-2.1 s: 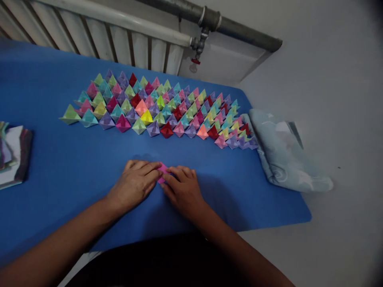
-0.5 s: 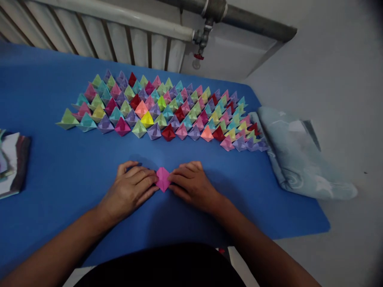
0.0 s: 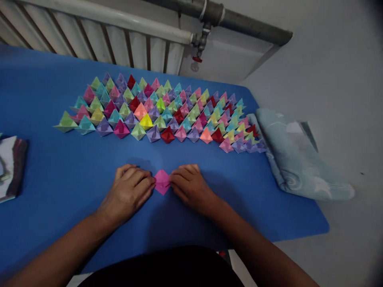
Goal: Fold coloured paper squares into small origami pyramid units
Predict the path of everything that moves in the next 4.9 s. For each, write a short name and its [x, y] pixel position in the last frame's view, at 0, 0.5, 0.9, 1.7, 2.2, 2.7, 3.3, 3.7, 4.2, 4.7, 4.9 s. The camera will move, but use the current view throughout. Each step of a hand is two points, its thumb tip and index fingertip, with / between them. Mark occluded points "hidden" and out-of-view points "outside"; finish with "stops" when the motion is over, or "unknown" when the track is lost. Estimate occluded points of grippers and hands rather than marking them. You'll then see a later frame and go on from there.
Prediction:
left hand: [153, 183]/[156, 181] [156, 179]/[153, 181] [157, 178]/[150, 182] [159, 180]/[155, 177] [157, 178]/[156, 178] [158, 177]/[155, 178] [156, 182]/[163, 179] [144, 192]/[162, 183] [158, 180]/[159, 180] [154, 178]/[158, 179] [156, 184]/[153, 182]
right hand: [171, 184]/[168, 183] [171, 177]/[170, 180] [171, 176]/[170, 178] [167, 178]/[168, 174] [167, 178]/[167, 176] [168, 175]/[167, 178] [168, 175]/[165, 178] [166, 177]/[166, 177] [171, 177]/[168, 177] [173, 174]/[173, 171] [178, 171]/[177, 167]

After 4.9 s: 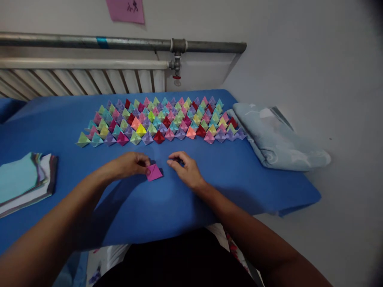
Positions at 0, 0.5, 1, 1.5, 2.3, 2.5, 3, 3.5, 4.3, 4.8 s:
pink folded origami paper: [154, 171] [158, 164] [159, 166] [155, 172] [155, 175] [156, 177] [156, 176] [157, 175] stops
left hand: [151, 172]/[148, 172] [156, 166]/[151, 168] [154, 168]/[155, 169] [153, 170]/[153, 171] [148, 181]/[154, 177] [149, 179]/[156, 178] [148, 178]/[158, 175] [148, 181]/[157, 178] [154, 187]/[159, 174] [153, 178]/[155, 177]
right hand: [167, 161]/[167, 159] [156, 168]/[159, 171] [162, 166]/[162, 169] [161, 170]/[159, 170] [164, 178]/[157, 175] [165, 177]/[157, 175] [165, 180]/[157, 177] [164, 175]/[158, 168] [165, 176]/[163, 177] [159, 180]/[159, 180]

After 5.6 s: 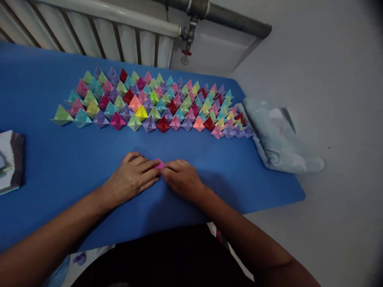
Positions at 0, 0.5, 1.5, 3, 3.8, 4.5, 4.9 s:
left hand: [158, 176]/[159, 171] [153, 173]/[159, 163] [153, 167]/[153, 167] [155, 170]/[162, 169] [151, 173]/[161, 169] [143, 177]/[150, 169] [141, 178]/[149, 170]
right hand: [162, 173]/[161, 174] [165, 171]/[163, 170] [164, 165]/[165, 170] [165, 163]/[167, 166] [165, 163]/[161, 164] [158, 161]/[156, 165] [157, 160]/[156, 163]

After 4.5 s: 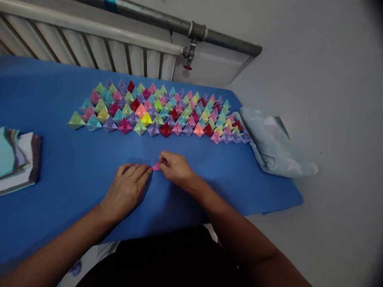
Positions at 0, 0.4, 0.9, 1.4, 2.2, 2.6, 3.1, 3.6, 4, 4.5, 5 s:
pink folded origami paper: [157, 167] [157, 167] [161, 166] [161, 166] [164, 164] [165, 160] [165, 158] [166, 159] [165, 158] stops
left hand: [147, 177]/[154, 170] [146, 178]/[153, 171] [146, 178]/[153, 170] [155, 170]/[158, 169] [164, 165]/[164, 164] [164, 162]/[163, 158] [163, 163]/[162, 155] [161, 161]/[163, 154] [160, 159]/[163, 156] stops
right hand: [161, 163]/[159, 166] [160, 162]/[159, 165] [168, 162]/[168, 164] [168, 167]/[166, 169] [168, 164]/[170, 159] [165, 163]/[167, 159] [164, 160]/[168, 154] [167, 160]/[167, 154] [168, 159]/[163, 153] stops

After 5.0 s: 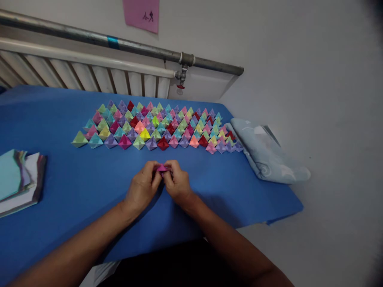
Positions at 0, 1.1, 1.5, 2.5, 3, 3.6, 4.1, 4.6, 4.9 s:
pink folded origami paper: [162, 168] [161, 167] [158, 171] [155, 177] [159, 173] [163, 181] [165, 181] [163, 186] [169, 190]
left hand: [159, 171]/[160, 166] [159, 167]/[158, 164] [160, 166]/[157, 173] [159, 166]/[153, 178] [163, 172]/[154, 181] [165, 178]/[157, 187] [165, 181]/[158, 189] [165, 186]/[156, 192] [164, 192]/[162, 191]
right hand: [164, 169]/[161, 165] [167, 170]/[162, 169] [166, 168]/[163, 170] [154, 182]/[153, 187] [159, 173]/[162, 180] [163, 174]/[167, 179] [163, 175]/[165, 180] [167, 180]/[166, 175] [174, 188]/[173, 187]

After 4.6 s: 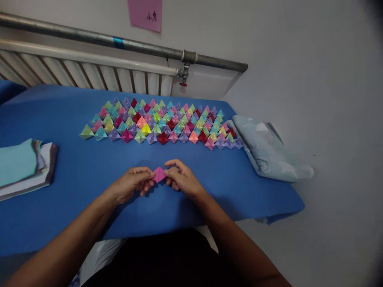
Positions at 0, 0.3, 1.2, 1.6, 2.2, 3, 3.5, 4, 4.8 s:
pink folded origami paper: [159, 175] [165, 179] [167, 185] stops
left hand: [160, 174]/[152, 181] [159, 181]/[159, 180] [165, 190]/[166, 187] [165, 190]/[166, 186] [164, 182]/[160, 184] [162, 180]/[158, 183] [158, 192]/[164, 184] [154, 194]/[163, 186] [155, 193]/[162, 186]
right hand: [163, 170]/[163, 166] [170, 178]/[169, 177] [171, 189]/[166, 188] [168, 188]/[165, 187] [171, 182]/[170, 185] [168, 182]/[173, 183] [169, 180]/[172, 182] [165, 181]/[172, 181] [169, 183]/[174, 181]

